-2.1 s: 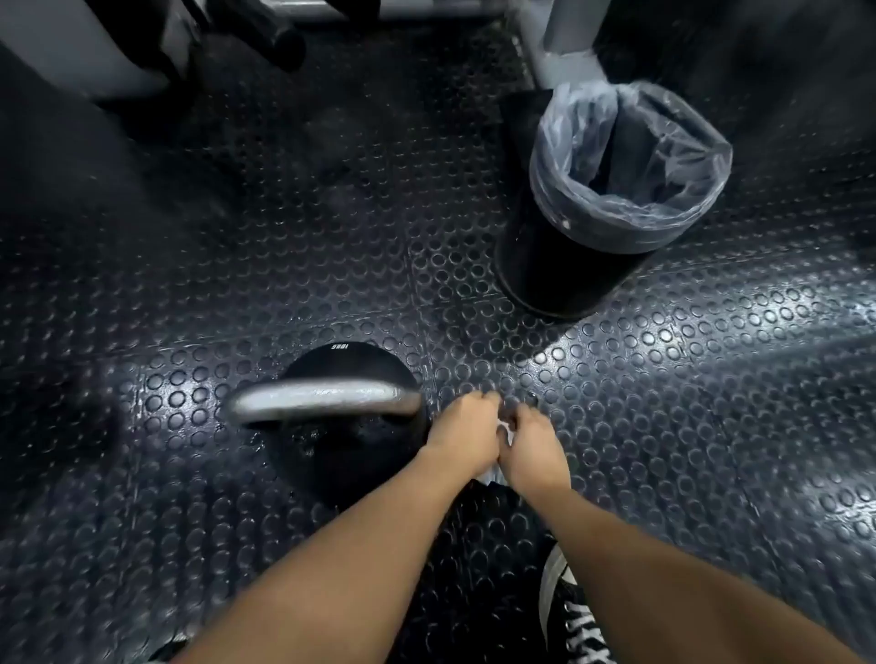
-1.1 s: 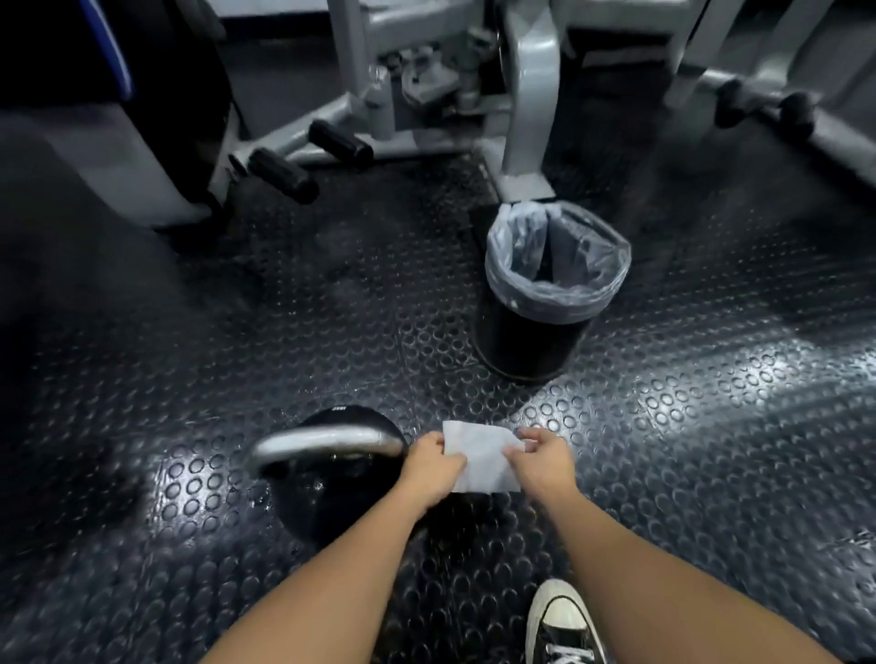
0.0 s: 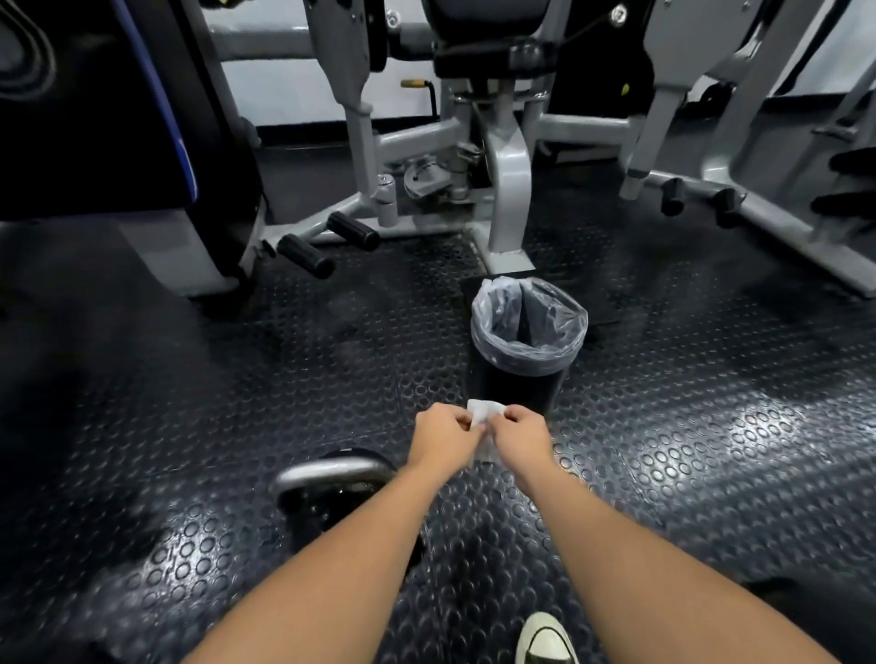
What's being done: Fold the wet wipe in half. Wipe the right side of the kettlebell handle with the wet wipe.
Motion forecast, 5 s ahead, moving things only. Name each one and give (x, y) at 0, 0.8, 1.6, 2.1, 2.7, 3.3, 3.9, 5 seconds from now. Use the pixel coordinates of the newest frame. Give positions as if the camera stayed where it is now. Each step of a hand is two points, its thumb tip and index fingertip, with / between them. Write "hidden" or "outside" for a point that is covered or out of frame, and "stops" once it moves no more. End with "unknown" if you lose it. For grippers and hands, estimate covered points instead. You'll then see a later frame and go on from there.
white wet wipe: (486, 424) (421, 444) (402, 480) (401, 485) (402, 475) (404, 500) (399, 474) (402, 474)
left hand: (476, 425)/(465, 447) (318, 417)/(329, 416) (252, 465)/(283, 483) (256, 470)/(271, 474) (250, 464)/(281, 478) (251, 461)/(283, 486) (250, 462)/(273, 494) (254, 462)/(272, 492)
right hand: (495, 419)/(493, 428) (425, 430)/(419, 432) (403, 470)/(384, 473) (404, 481)/(386, 491) (403, 477)/(388, 478) (409, 495)/(393, 507) (401, 475)/(385, 476) (398, 489)/(384, 478)

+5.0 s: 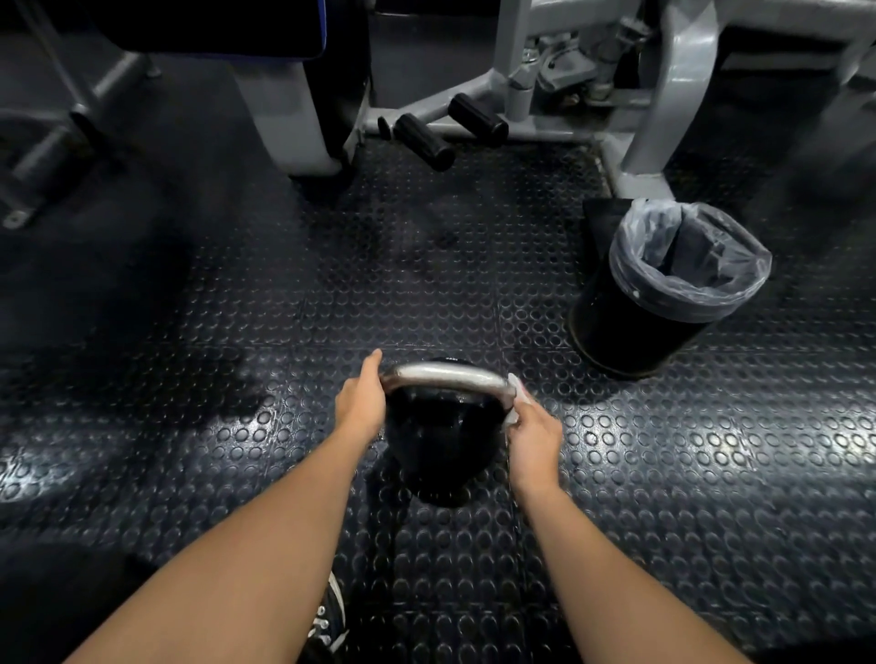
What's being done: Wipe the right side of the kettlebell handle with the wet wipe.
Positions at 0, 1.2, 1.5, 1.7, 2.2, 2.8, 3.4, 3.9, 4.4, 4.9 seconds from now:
white wet wipe: (517, 396) (511, 416) (511, 417) (519, 395) (520, 401) (514, 405) (503, 422) (497, 414) (493, 417) (480, 411)
right hand: (512, 409)/(497, 395) (517, 417)/(498, 404) (520, 419)/(510, 397) (515, 405)/(501, 384) (519, 406)/(500, 392) (520, 411)/(515, 383) (508, 432)/(513, 398) (507, 422)/(519, 399) (498, 428)/(510, 409) (487, 422)/(503, 399)

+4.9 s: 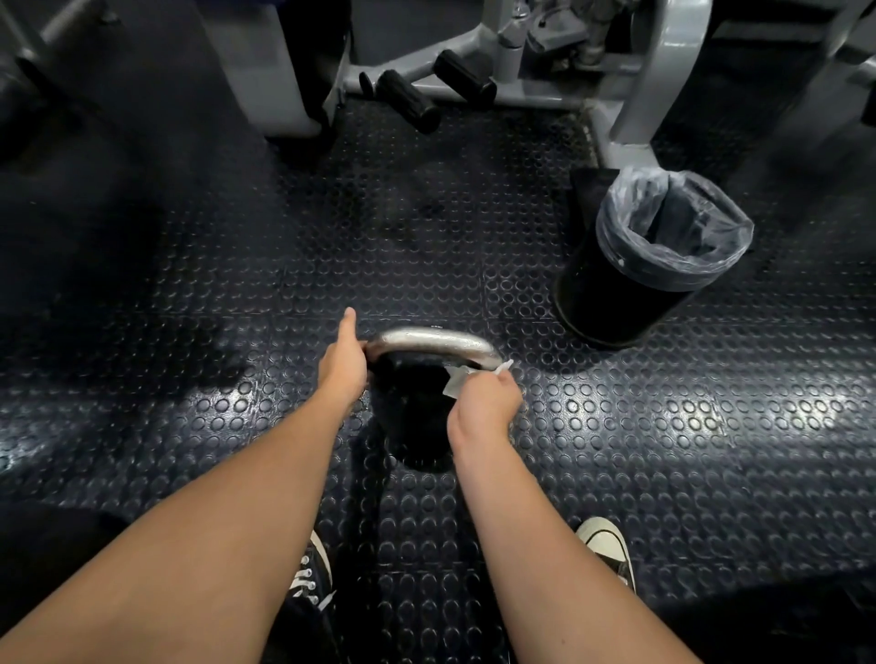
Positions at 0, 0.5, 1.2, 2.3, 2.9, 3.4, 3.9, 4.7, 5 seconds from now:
white wet wipe: (465, 378) (465, 377) (462, 373) (472, 385) (475, 380) (480, 389) (499, 359) (496, 348) (502, 383)
right hand: (472, 388)/(488, 366) (465, 397)/(476, 361) (474, 390)/(493, 364) (505, 396)/(502, 390) (496, 370)/(500, 367) (499, 374)/(503, 369) (504, 361)/(490, 347) (506, 343)/(479, 345) (512, 359)/(489, 365)

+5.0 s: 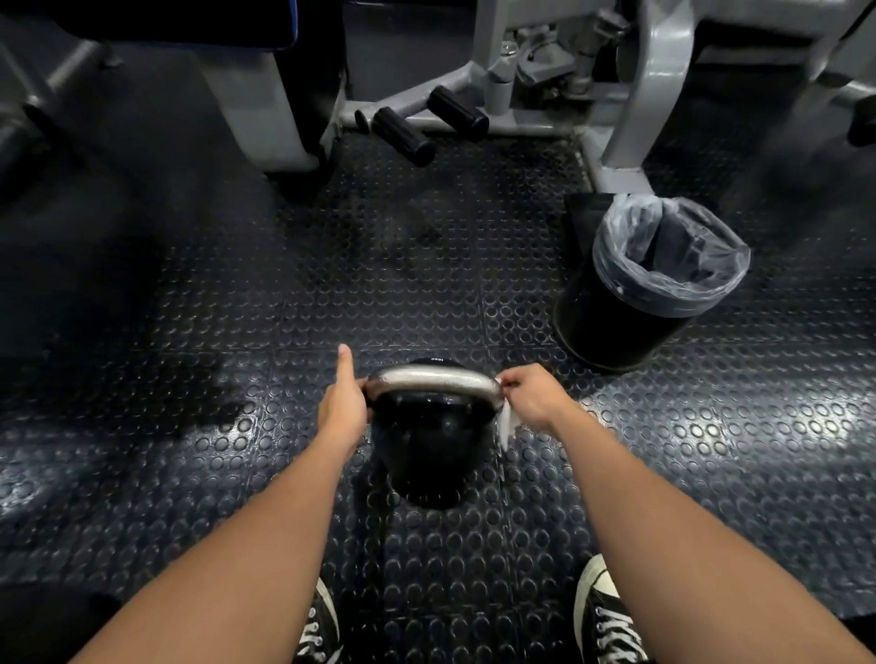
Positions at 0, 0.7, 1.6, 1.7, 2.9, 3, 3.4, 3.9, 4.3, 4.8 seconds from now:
white wet wipe: (505, 418) (516, 395) (514, 405) (512, 393) (510, 394) (512, 395) (509, 395) (499, 409) (496, 404) (493, 394)
right hand: (514, 392)/(492, 399) (509, 374)/(489, 380) (500, 377)/(484, 386) (496, 372)/(482, 378) (498, 369)/(486, 379) (505, 373)/(492, 381) (500, 368)/(494, 369) (512, 375)/(502, 375) stops

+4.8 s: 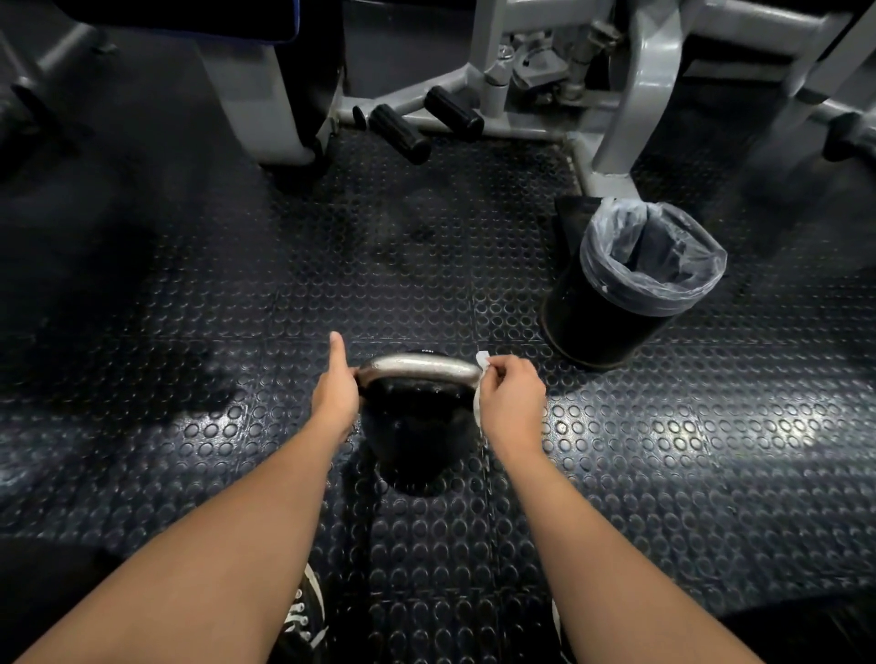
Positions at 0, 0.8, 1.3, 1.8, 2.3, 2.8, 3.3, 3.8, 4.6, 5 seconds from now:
white wet wipe: (480, 383) (475, 374) (481, 401) (483, 379) (474, 373) (475, 397) (479, 388) (460, 389) (465, 397) (461, 397)
right hand: (496, 367)/(490, 363) (485, 370)/(483, 368) (491, 385)/(489, 381) (491, 375)/(488, 372) (484, 377)/(478, 367) (488, 399)/(486, 369) (489, 386)/(487, 385) (461, 404)/(465, 410) (471, 413)/(477, 422) (469, 408)/(472, 421)

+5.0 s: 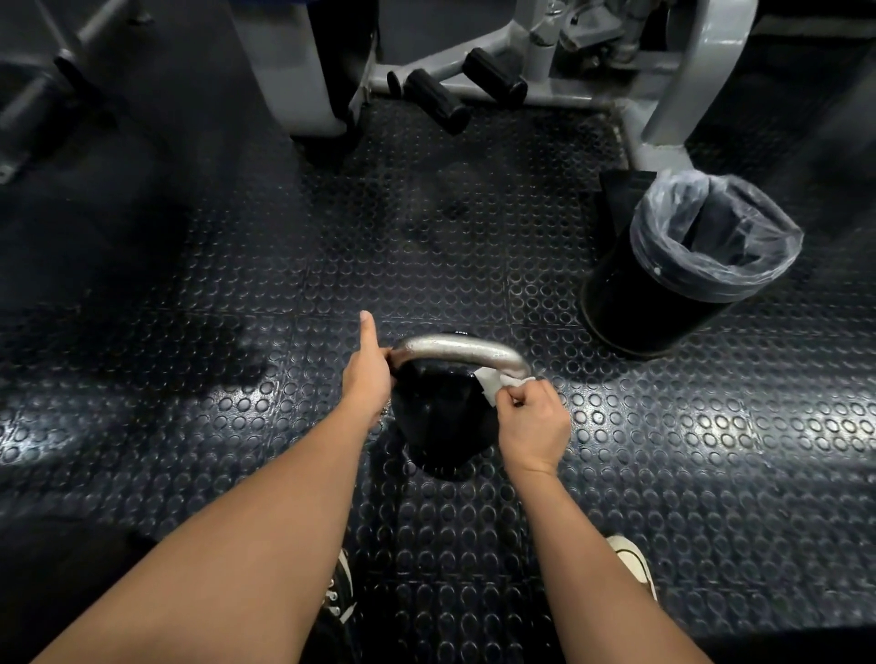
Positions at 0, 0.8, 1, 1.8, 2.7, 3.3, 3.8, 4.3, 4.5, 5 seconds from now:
white wet wipe: (497, 382) (488, 377) (494, 377) (502, 381) (510, 383) (505, 379) (501, 356) (500, 381) (506, 380) (510, 381)
right hand: (504, 395)/(509, 408) (502, 379)/(501, 388) (496, 381)/(493, 383) (545, 394)/(496, 379) (558, 391)/(497, 383) (551, 380)/(495, 363) (552, 379)/(494, 367) (559, 390)/(498, 387) (551, 378)/(498, 370) (558, 389)/(499, 382)

